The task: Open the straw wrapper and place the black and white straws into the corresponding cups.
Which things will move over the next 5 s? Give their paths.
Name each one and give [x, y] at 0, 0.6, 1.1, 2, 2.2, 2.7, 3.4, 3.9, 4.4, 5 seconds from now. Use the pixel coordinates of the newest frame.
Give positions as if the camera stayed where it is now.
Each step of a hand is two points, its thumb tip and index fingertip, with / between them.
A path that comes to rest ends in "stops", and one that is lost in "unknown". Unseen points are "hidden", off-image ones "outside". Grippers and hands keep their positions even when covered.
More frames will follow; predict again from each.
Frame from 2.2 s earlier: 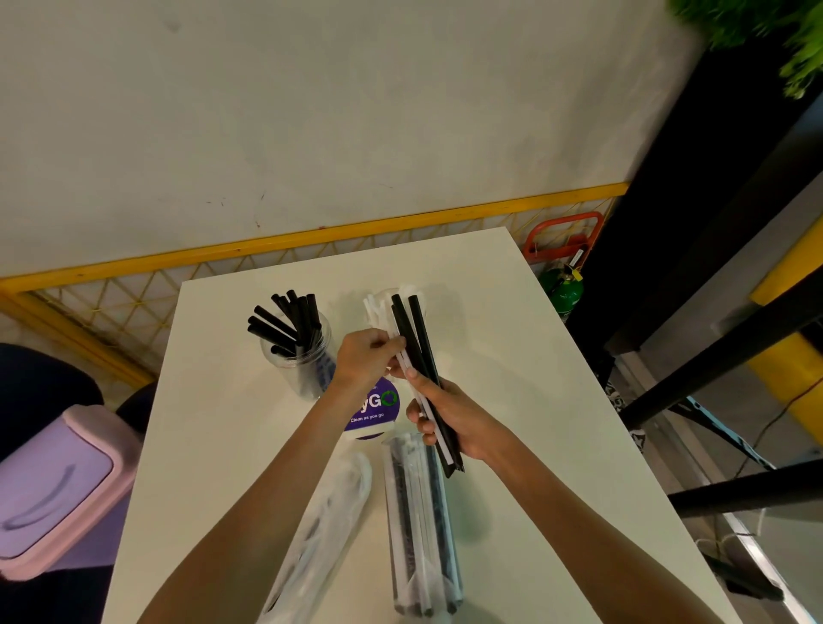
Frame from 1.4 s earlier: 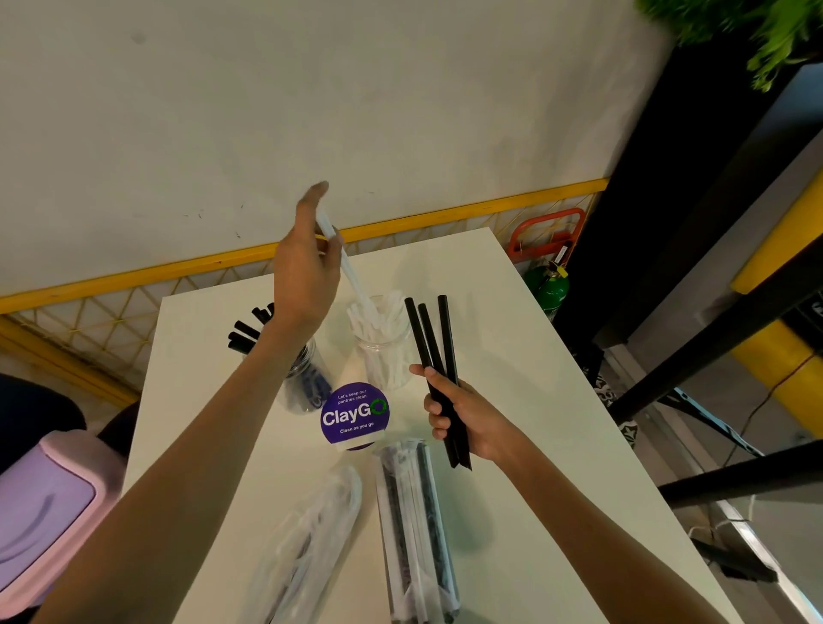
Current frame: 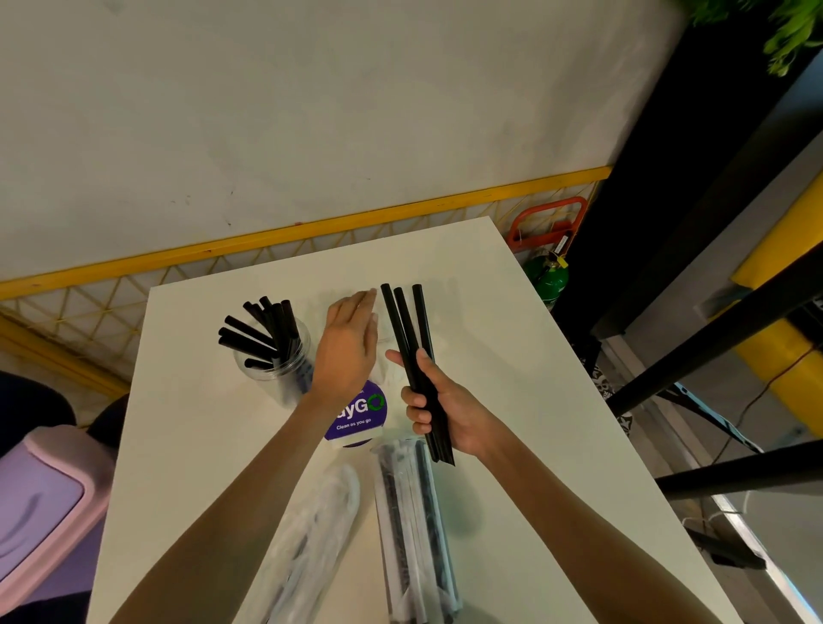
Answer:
black straw: [409, 373] [282, 341] [210, 302] hidden hidden hidden hidden hidden hidden hidden
black straw: [420, 373] [343, 406] [318, 391] [303, 389] [295, 387] [161, 269] hidden hidden hidden hidden
black straw: [432, 373] [360, 400] [333, 387] [319, 380] [314, 383] [325, 382] [326, 375] [316, 375] [344, 353] [224, 285]
left hand: [372, 311]/[370, 291] [247, 285]/[227, 272] [189, 266]/[155, 222] [263, 318]/[254, 299] [269, 332]/[260, 314] [115, 230]/[44, 184] [249, 334]/[254, 316] [268, 307]/[274, 303] [326, 304]/[302, 275] [201, 241]/[145, 188]
right hand: [416, 350]/[384, 355] [331, 383]/[306, 393] [305, 368]/[281, 376] [292, 371]/[269, 369] [285, 372]/[265, 385] [300, 369]/[278, 376] [324, 372]/[292, 382] [313, 374]/[305, 384] [356, 370]/[345, 381] [366, 370]/[353, 375]

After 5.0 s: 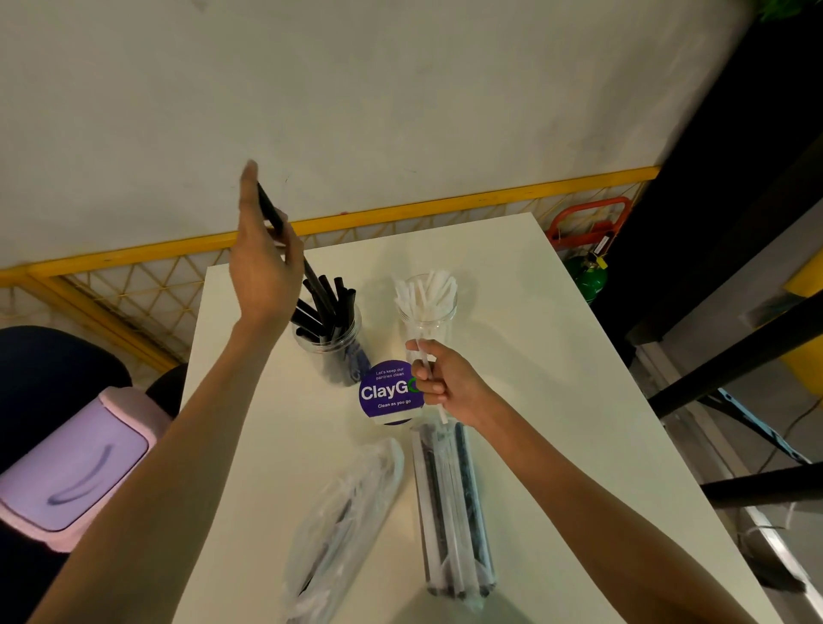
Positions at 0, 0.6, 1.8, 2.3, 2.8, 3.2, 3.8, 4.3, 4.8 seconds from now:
clear plastic straw bag: [342, 528] [342, 528] [342, 528] [342, 528] [342, 528] [342, 528] [346, 536] [330, 508] [321, 517]
white wrapped straw: [423, 356] [416, 348] [378, 230] [420, 268] hidden hidden hidden hidden hidden
left hand: [282, 215]/[240, 164] [323, 309]/[325, 296] [370, 197]/[338, 155] [419, 266]/[419, 239] [428, 284]/[427, 264] [359, 340]/[365, 326] [332, 512]/[339, 492] [345, 495]/[335, 474] [341, 489]/[345, 484]
right hand: [418, 347]/[406, 351] [415, 344]/[401, 348] [436, 329]/[419, 342] [440, 333]/[427, 342] [438, 333]/[425, 339] [384, 399]/[379, 391] [352, 471]/[350, 449] [371, 434]/[369, 432] [370, 443]/[357, 455]

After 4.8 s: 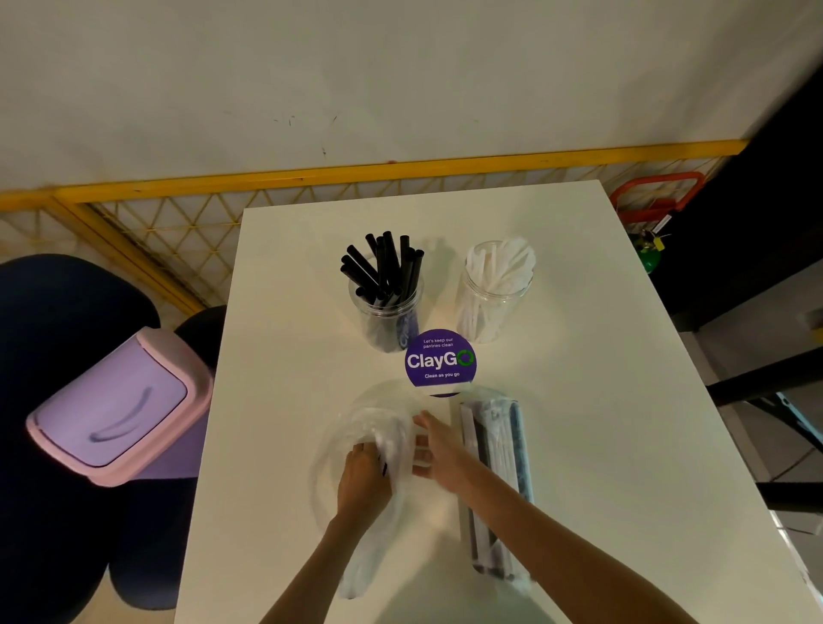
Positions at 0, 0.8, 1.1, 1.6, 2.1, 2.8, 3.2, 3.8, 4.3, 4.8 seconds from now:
clear plastic straw bag: [366, 482] [377, 503] [381, 496] [394, 514] [391, 492] stops
black straw: hidden hidden hidden [359, 467] [352, 413] [448, 391] [481, 381] [532, 368] [575, 348] [580, 338]
black straw: hidden hidden hidden [366, 464] [358, 405] [457, 384] [490, 375] [544, 362] [587, 344] [592, 335]
few white wrapped straws: hidden hidden hidden [345, 410] [317, 346] [435, 384] [460, 356] [502, 350] [507, 196] [490, 183]
left hand: [387, 457]/[390, 452] [392, 455]/[398, 450] [397, 438]/[401, 431] [363, 395]/[360, 409] [336, 330]/[340, 344] [439, 294]/[450, 309] [460, 298]/[457, 314] [492, 286]/[492, 290] [496, 128]/[483, 89] [467, 120]/[451, 90]
right hand: [419, 414]/[404, 424] [407, 423]/[402, 415] [394, 414]/[384, 407] [410, 371]/[403, 362] [413, 371]/[402, 378] [425, 376]/[419, 392] [457, 369]/[446, 370] [512, 350]/[495, 355] [554, 331]/[546, 336] [560, 323]/[551, 325]

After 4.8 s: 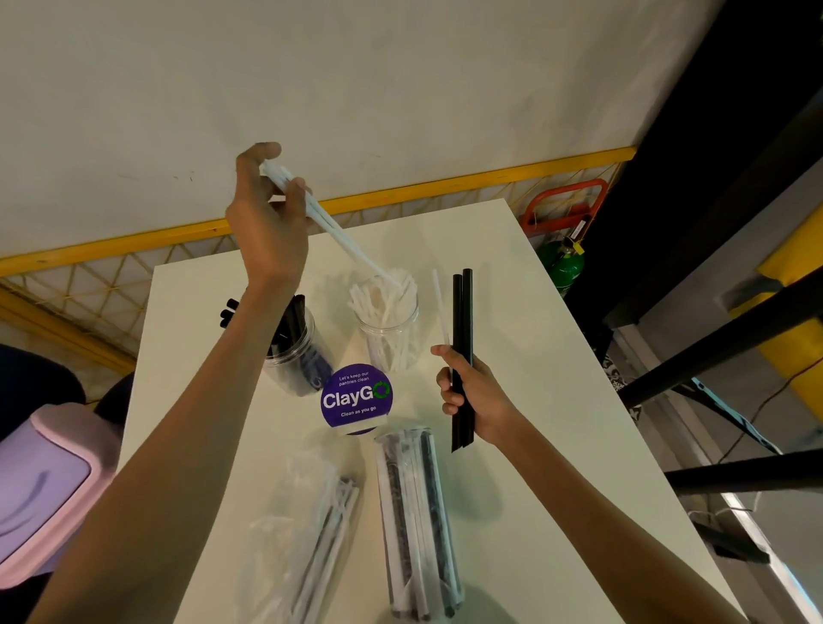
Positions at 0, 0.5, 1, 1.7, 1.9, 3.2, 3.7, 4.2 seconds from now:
black straw: [458, 363] [442, 367] [442, 372] [427, 375] [426, 375] [448, 370] [442, 371] [435, 371]
black straw: [468, 358] [452, 362] [452, 367] [436, 368] [437, 368] [456, 361] [452, 362] [444, 363]
few white wrapped straws: [334, 229] [363, 257] hidden hidden hidden hidden hidden hidden
few white wrapped straws: [442, 324] [429, 328] [428, 326] [409, 338] [408, 342] [348, 246] [379, 261] hidden
left hand: [293, 175]/[273, 149] [369, 241]/[363, 207] [392, 300]/[391, 280] [411, 306]/[417, 314] [408, 314]/[413, 313] [335, 217]/[331, 210] [388, 260]/[375, 205] [390, 313]/[393, 299]
right hand: [437, 350]/[430, 353] [424, 351]/[410, 357] [429, 348]/[407, 357] [402, 365]/[382, 364] [404, 369]/[371, 358] [429, 358]/[407, 355] [426, 352]/[402, 355] [425, 345]/[399, 354]

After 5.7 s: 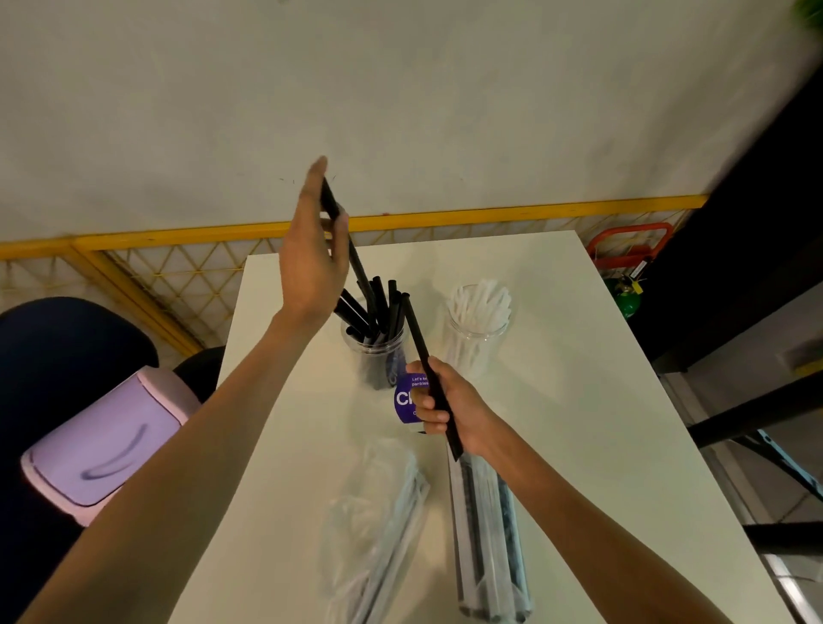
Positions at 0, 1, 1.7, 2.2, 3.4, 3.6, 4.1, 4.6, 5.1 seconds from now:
clear plastic straw bag: [375, 530] [375, 530] [375, 530] [375, 530] [385, 538] [392, 529] [402, 505] [381, 533] [366, 520]
black straw: [431, 376] [415, 365] [352, 249] hidden hidden hidden hidden hidden hidden
bunch of black and white straws: hidden hidden hidden hidden [394, 573] [394, 573] [388, 572] [381, 571] [363, 549]
left hand: [340, 209]/[313, 160] [387, 293]/[373, 268] [338, 203]/[314, 157] [377, 296]/[379, 274] [372, 493]/[382, 504] [380, 504]/[386, 507] [411, 531]/[387, 491] [403, 521]/[393, 507] [375, 501]/[379, 491]
right hand: [425, 360]/[405, 375] [414, 351]/[386, 358] [407, 357]/[386, 364] [411, 354]/[393, 359] [427, 446]/[418, 464] [421, 449]/[411, 477] [418, 453]/[416, 487] [414, 472]/[410, 483] [405, 459]/[394, 466]

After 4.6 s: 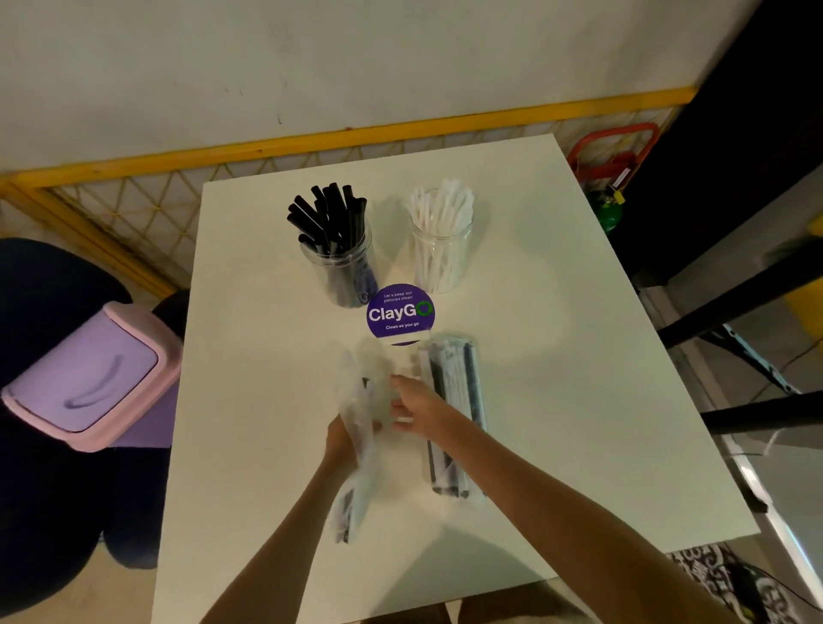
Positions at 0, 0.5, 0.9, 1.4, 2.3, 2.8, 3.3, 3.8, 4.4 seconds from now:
clear plastic straw bag: [363, 437] [346, 427] [361, 428] [365, 443] stops
bunch of black and white straws: [356, 461] [335, 442] [329, 445] [285, 350] [434, 319] [473, 304] [510, 290] [532, 267] [532, 257]
few white wrapped straws: hidden hidden hidden hidden hidden [448, 303] [447, 265] [429, 147] [436, 161]
left hand: [379, 422]/[370, 412] [350, 406]/[354, 397] [335, 406]/[342, 413] [289, 300]/[293, 306] [442, 264]/[449, 278] [446, 248]/[440, 258] [425, 214]/[425, 217] [412, 96]/[388, 39] [421, 108]/[408, 70]
right hand: [385, 377]/[383, 388] [375, 365]/[365, 373] [396, 362]/[386, 358] [374, 362]/[378, 361] [412, 297]/[409, 322] [447, 286]/[431, 299] [473, 277]/[461, 288] [497, 258]/[485, 266] [497, 252]/[484, 261]

